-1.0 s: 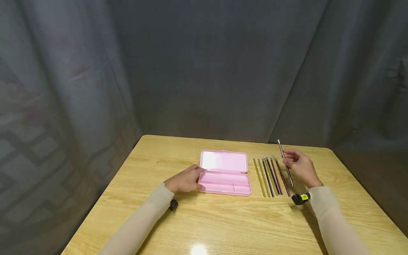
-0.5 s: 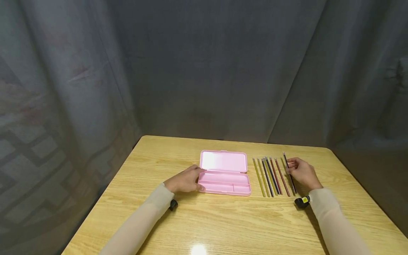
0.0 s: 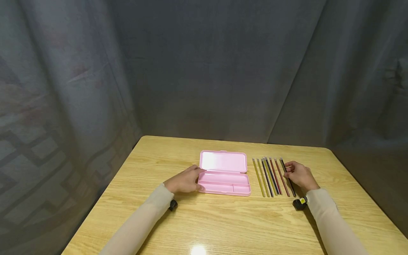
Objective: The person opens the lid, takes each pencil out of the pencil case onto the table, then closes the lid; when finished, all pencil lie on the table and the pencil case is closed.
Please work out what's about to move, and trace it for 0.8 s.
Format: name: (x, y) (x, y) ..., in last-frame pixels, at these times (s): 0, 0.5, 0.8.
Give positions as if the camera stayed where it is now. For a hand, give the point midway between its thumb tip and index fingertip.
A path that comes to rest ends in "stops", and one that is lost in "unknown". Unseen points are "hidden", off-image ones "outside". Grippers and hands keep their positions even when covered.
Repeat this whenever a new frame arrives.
right hand: (289, 172) (288, 173) (285, 160)

